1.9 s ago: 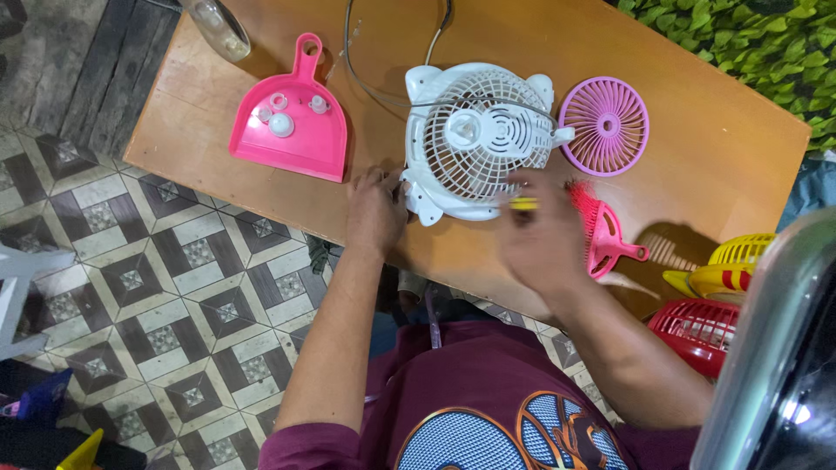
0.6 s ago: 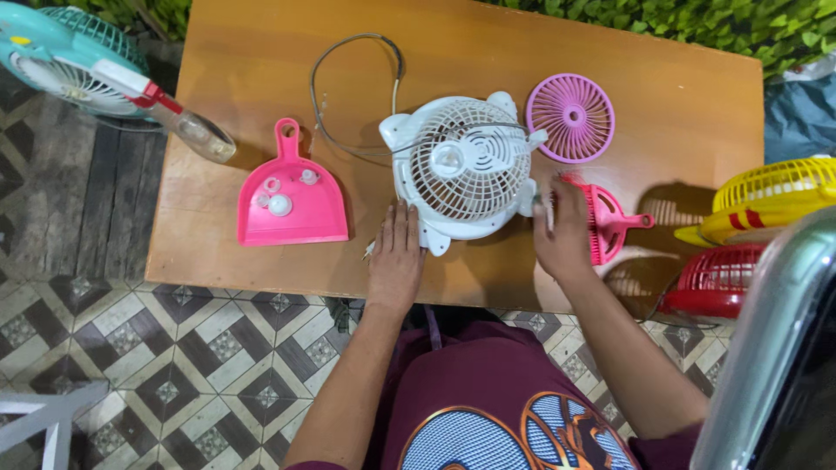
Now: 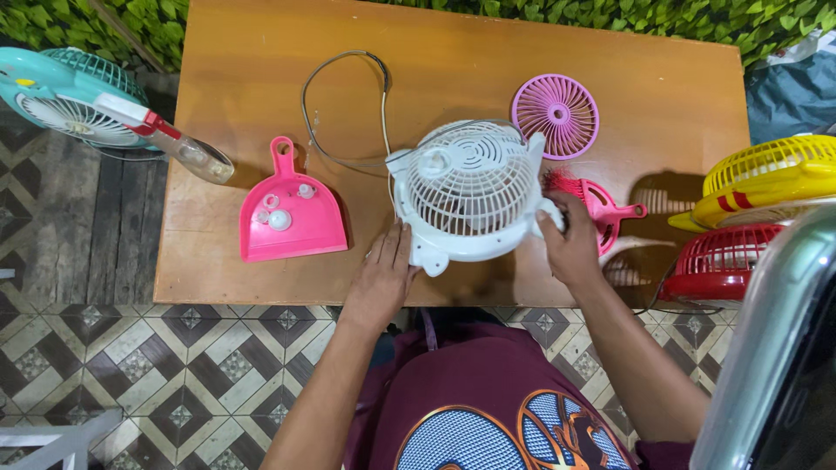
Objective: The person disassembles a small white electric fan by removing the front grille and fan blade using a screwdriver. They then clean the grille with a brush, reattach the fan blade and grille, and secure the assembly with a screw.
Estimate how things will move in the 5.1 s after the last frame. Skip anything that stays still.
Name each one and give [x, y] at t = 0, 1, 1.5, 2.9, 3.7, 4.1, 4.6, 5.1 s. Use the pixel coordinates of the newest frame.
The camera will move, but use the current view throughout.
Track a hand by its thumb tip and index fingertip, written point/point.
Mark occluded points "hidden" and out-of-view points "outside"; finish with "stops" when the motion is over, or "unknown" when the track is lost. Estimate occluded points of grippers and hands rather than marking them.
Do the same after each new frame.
white electric fan with pink ears: [468, 191] [479, 201] [461, 155] [471, 168] stops
small white plastic knob: [306, 191] [306, 191] [306, 191] [306, 191] [319, 201] [334, 207] [413, 183] [489, 160]
left hand: [419, 269]/[404, 226] [400, 155]/[405, 176] [400, 136]/[385, 137] [291, 257]/[281, 249] [326, 202]/[314, 196] [345, 207]/[326, 205] [492, 189]/[479, 171] [492, 185]/[478, 157]
right hand: [541, 213]/[550, 196] [540, 177]/[538, 166] [519, 158]/[529, 130] [537, 252]/[534, 251] [524, 247]/[524, 247] [538, 262]/[537, 255] [517, 190]/[515, 179] [497, 164]/[501, 156]

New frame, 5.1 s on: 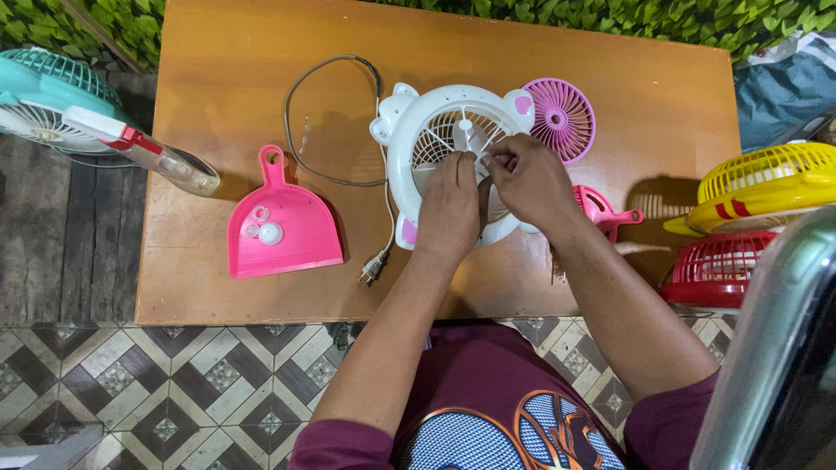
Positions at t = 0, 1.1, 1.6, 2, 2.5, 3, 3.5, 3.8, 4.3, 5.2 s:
yellow and black screwdriver: [576, 226] [576, 226] [576, 226] [576, 226] [576, 226] [588, 231] [623, 200] [585, 208] [531, 228] [556, 187]
small white plastic knob: [485, 159] [474, 175] [481, 171] stops
left hand: [485, 186]/[471, 158] [336, 271]/[324, 257] [290, 228]/[289, 210] [283, 220]/[284, 211] [298, 218]/[296, 206] [374, 254]/[378, 243] [448, 235]/[449, 220] [484, 228]/[476, 196] [484, 228]/[488, 212] [476, 201]/[478, 196]
right hand: [489, 165]/[493, 157] [479, 181]/[487, 162] [552, 212]/[556, 200] [579, 237]/[584, 227] [597, 231]/[603, 227] [591, 202]/[602, 205] [635, 193]/[625, 191] [554, 208]/[558, 195] [504, 218]/[503, 219] [567, 184]/[546, 194]

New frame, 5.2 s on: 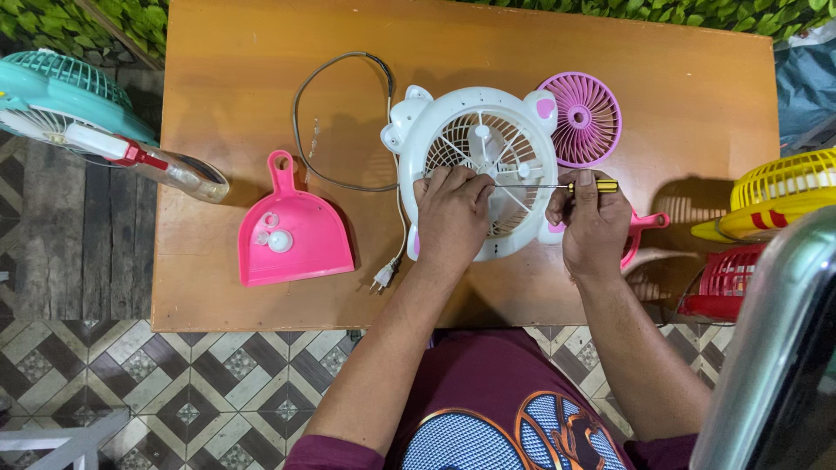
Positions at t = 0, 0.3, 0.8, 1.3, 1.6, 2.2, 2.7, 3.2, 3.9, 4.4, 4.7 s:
yellow and black screwdriver: [570, 187] [569, 187] [568, 186] [560, 192] [545, 208] [509, 239] [500, 242] [498, 242] [572, 238] [567, 172] [563, 171]
left hand: [489, 191]/[491, 185] [487, 191]/[489, 185] [487, 191]/[489, 186] [481, 192]/[485, 186] [481, 191]/[482, 184] [482, 189]/[481, 185] stops
right hand: [587, 172]/[565, 183] [587, 171]/[563, 181] [582, 173]/[559, 184] [568, 184]/[552, 189] [544, 206]/[537, 203] [499, 246]/[501, 233] [489, 249]/[491, 234] [485, 250]/[487, 235] [556, 222]/[550, 212] [586, 161]/[562, 171] [581, 156]/[558, 167]

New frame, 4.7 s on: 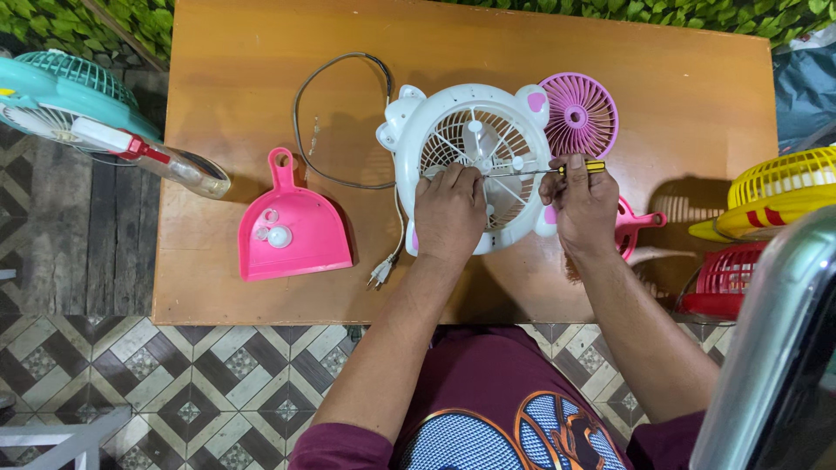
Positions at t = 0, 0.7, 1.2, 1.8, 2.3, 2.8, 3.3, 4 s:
right hand: [577, 156]/[555, 166] [574, 155]/[552, 168] [574, 156]/[554, 167] [571, 157]/[550, 167] [568, 170]/[548, 174] [567, 171]/[549, 178] [566, 173]/[544, 180] [583, 162]/[561, 170]

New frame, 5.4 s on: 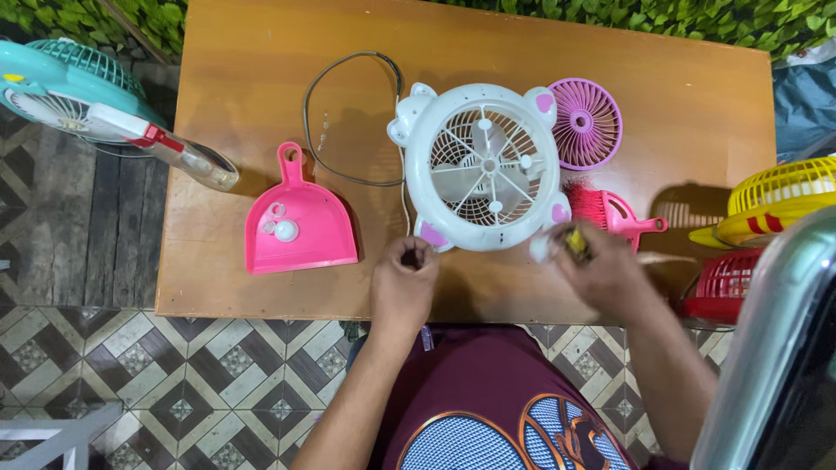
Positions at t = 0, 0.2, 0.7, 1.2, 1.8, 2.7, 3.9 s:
white electric fan with pink ears: [482, 167] [475, 174] [466, 128] [473, 138] stops
yellow and black screwdriver: [573, 242] [516, 263] [480, 218] [513, 238] [538, 269] stops
small white plastic knob: [539, 247] [494, 265] [458, 216] [457, 251] [465, 254] [474, 241] [454, 247]
left hand: [431, 249]/[427, 255] [425, 278]/[423, 281] [431, 268]/[428, 268] [434, 269]/[431, 272] [438, 267]/[433, 263] [433, 251]/[428, 240] [444, 246]/[443, 239]
right hand: [549, 247]/[551, 237] [500, 264]/[502, 249] [466, 218]/[475, 205] [501, 238]/[507, 226] [464, 263]/[465, 246] [472, 250]/[471, 236] [461, 257]/[454, 240]

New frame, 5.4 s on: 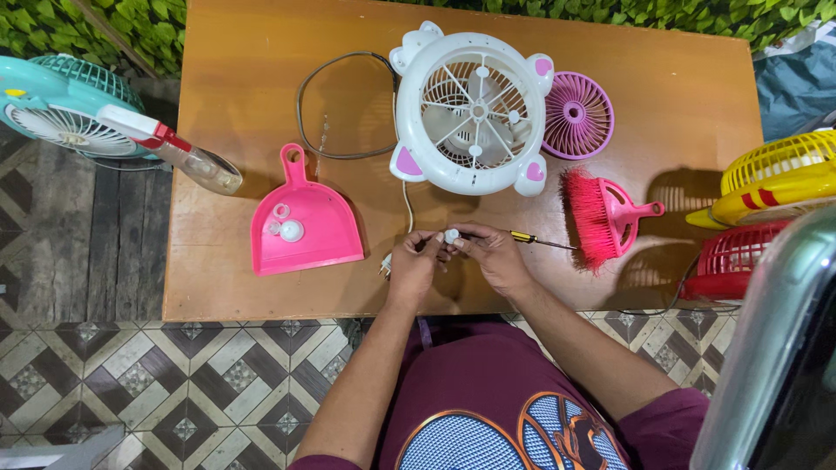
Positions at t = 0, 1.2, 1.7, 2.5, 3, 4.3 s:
small white plastic knob: [451, 236] [418, 235] [380, 258] [421, 257] [488, 255] [490, 262]
left hand: [440, 234]/[444, 237] [415, 238]/[418, 230] [385, 259]/[385, 251] [426, 258]/[423, 247] [495, 263]/[489, 250] [496, 270]/[490, 254]
right hand: [457, 241]/[450, 228] [427, 238]/[416, 226] [386, 204]/[381, 192] [445, 218]/[442, 216] [511, 254]/[505, 245] [508, 268]/[507, 260]

